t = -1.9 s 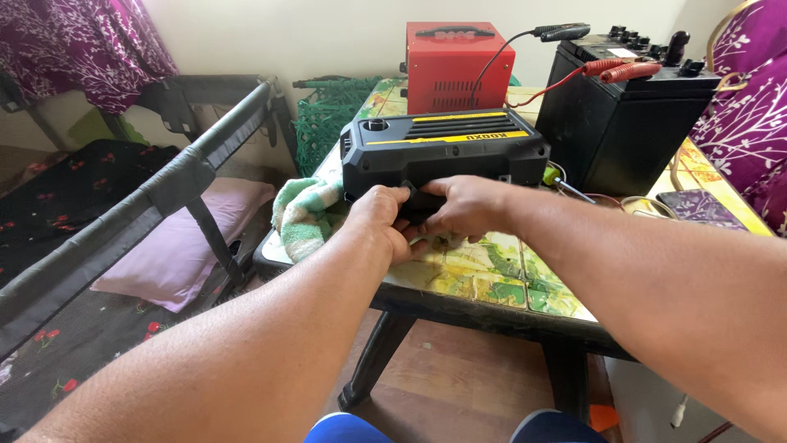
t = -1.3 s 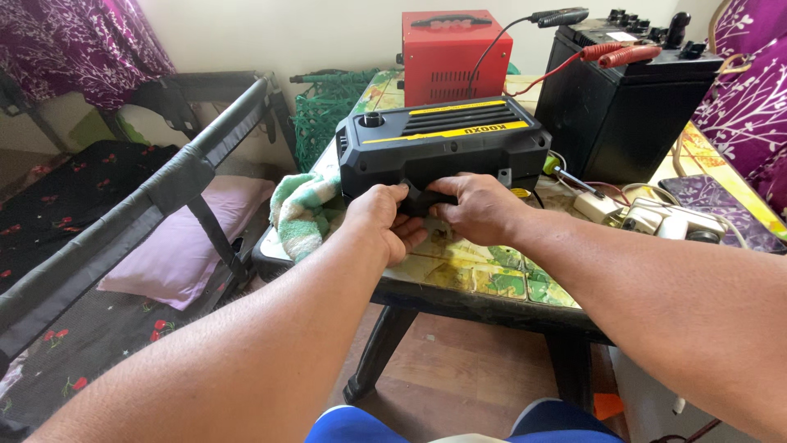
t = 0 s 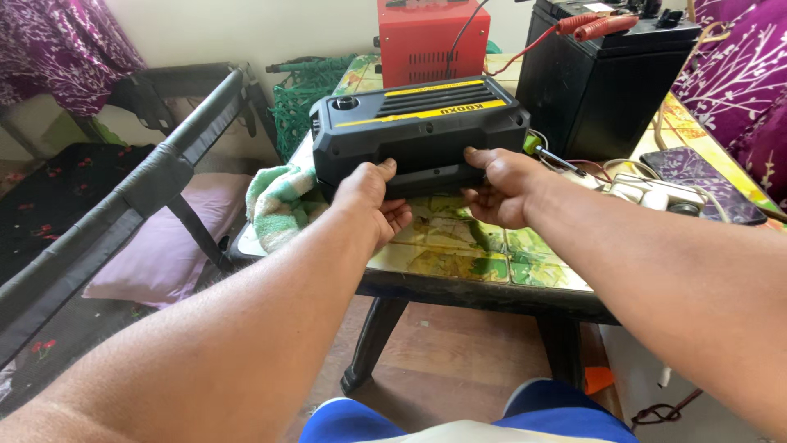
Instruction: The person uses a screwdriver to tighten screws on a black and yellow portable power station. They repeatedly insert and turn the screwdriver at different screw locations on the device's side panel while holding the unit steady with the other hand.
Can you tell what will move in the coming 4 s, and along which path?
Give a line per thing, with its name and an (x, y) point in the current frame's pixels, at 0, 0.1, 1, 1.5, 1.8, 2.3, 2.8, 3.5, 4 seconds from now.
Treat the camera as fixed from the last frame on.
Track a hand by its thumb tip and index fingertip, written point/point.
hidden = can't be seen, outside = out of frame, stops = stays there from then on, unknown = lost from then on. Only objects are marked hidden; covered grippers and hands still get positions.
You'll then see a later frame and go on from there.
left hand: (390, 160)/(389, 178) (386, 151)/(387, 173) (418, 172)/(407, 157) (438, 183)/(423, 165) (448, 153)/(434, 135) (445, 173)/(431, 153) (436, 170)/(425, 148) (321, 123)/(314, 153) (329, 130)/(346, 165)
right hand: (464, 147)/(462, 173) (464, 146)/(461, 169) (510, 141)/(515, 164) (487, 176)/(476, 181) (488, 179)/(480, 182) (505, 155)/(495, 165) (484, 155)/(478, 168) (449, 153)/(447, 175) (476, 140)/(478, 155)

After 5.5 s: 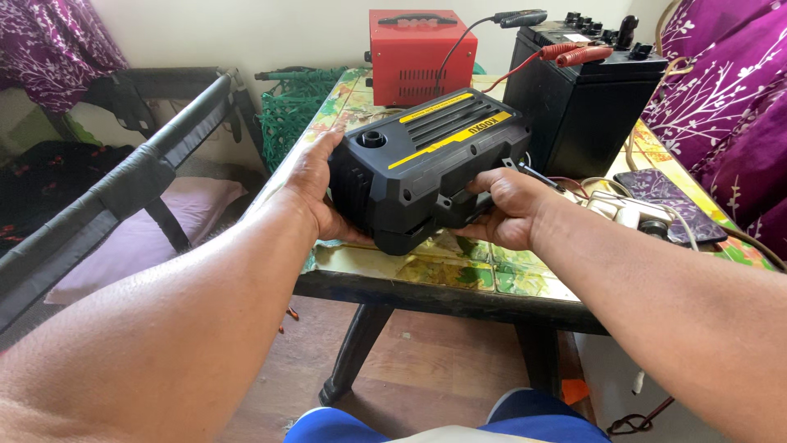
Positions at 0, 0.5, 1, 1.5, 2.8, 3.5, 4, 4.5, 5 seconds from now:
left hand: (340, 128)/(364, 162) (341, 130)/(364, 170) (348, 117)/(378, 148) (344, 130)/(365, 149) (349, 127)/(376, 147) (351, 126)/(379, 145) (351, 137)/(366, 160) (353, 142)/(353, 170) (380, 142)/(377, 175)
right hand: (466, 180)/(453, 191) (428, 247)/(432, 227) (424, 244)/(466, 217) (423, 240)/(471, 205) (444, 225)/(451, 196) (447, 204)/(466, 204) (460, 233)/(452, 208) (454, 230)/(456, 200) (457, 232)/(460, 198)

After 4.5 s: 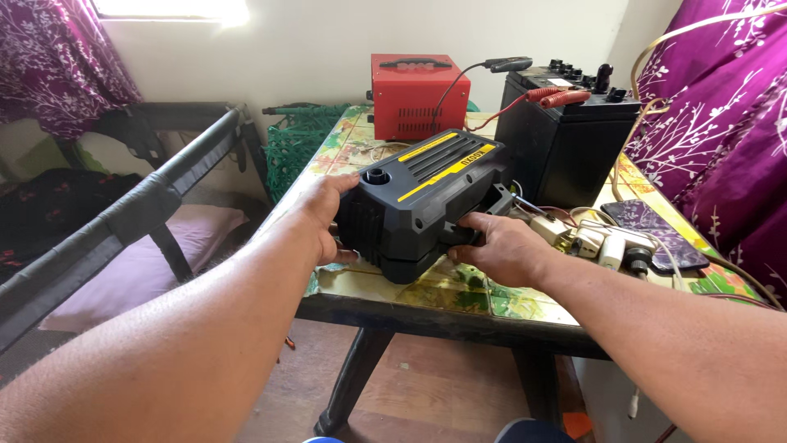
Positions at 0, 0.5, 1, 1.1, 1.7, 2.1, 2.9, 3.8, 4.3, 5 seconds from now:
left hand: (354, 173)/(353, 198) (379, 174)/(376, 203) (387, 182)/(378, 200) (386, 184)/(375, 200) (395, 183)/(398, 203) (394, 188)/(394, 205) (394, 187)/(385, 208) (365, 178)/(345, 203) (375, 179)/(371, 195) (359, 164)/(348, 183)
right hand: (448, 255)/(449, 227) (451, 257)/(453, 225) (456, 259)/(453, 230) (455, 260)/(450, 230) (458, 234)/(455, 224) (455, 207)/(452, 239) (462, 215)/(452, 235) (489, 192)/(473, 213) (483, 191)/(479, 200) (473, 186)/(466, 194)

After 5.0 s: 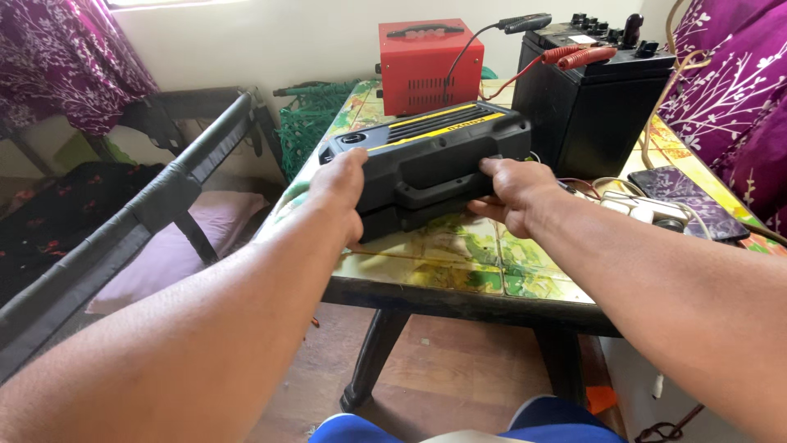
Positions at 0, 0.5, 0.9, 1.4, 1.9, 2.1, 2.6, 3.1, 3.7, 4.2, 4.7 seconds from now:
left hand: (363, 147)/(355, 167) (354, 154)/(340, 172) (335, 141)/(335, 162) (335, 127)/(351, 136) (348, 157)/(331, 145) (349, 161)/(325, 149) (363, 154)/(367, 163) (352, 164)/(348, 169) (355, 160)/(365, 184) (359, 155)/(369, 187) (335, 137)/(354, 169)
right hand: (487, 163)/(480, 172) (480, 182)/(477, 194) (477, 182)/(481, 193) (457, 187)/(469, 193) (468, 190)/(468, 198) (470, 191)/(469, 200) (456, 186)/(463, 196) (452, 198)/(458, 202) (449, 196)/(484, 147) (420, 250)/(424, 221) (408, 227)/(417, 217)

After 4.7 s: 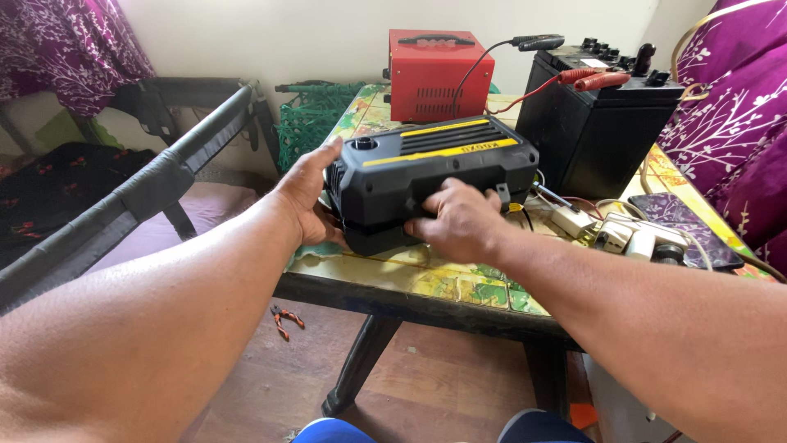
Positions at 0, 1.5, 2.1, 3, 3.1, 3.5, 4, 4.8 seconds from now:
left hand: (340, 137)/(354, 170) (362, 163)/(362, 188) (362, 163)/(361, 186) (413, 196)/(407, 213) (413, 197)/(416, 213) (418, 209)/(423, 230) (412, 207)/(416, 226) (375, 151)/(332, 135)
right hand: (407, 232)/(415, 222) (415, 253)/(422, 217) (415, 245)/(419, 222) (441, 247)/(443, 194) (451, 228)/(459, 181) (499, 186)/(488, 213) (484, 193)/(474, 212) (486, 193)/(481, 215)

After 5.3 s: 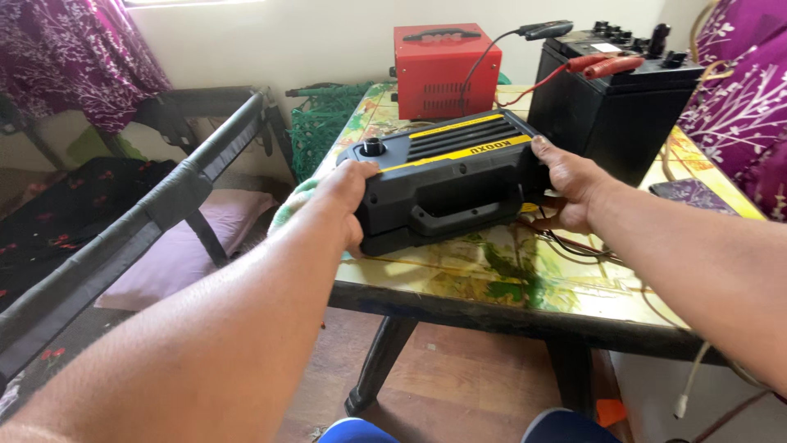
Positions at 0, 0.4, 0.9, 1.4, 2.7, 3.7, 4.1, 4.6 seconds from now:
left hand: (378, 163)/(376, 179) (377, 160)/(378, 178) (380, 157)/(358, 174) (360, 153)/(343, 198) (364, 162)/(365, 206) (361, 168)/(355, 199) (365, 174)/(348, 197) (364, 146)/(374, 177)
right hand: (533, 138)/(515, 166) (535, 128)/(518, 157) (504, 153)/(544, 123) (428, 255)/(433, 213) (431, 251)/(439, 222) (428, 251)/(435, 225) (434, 262)/(439, 226) (429, 259)/(437, 234)

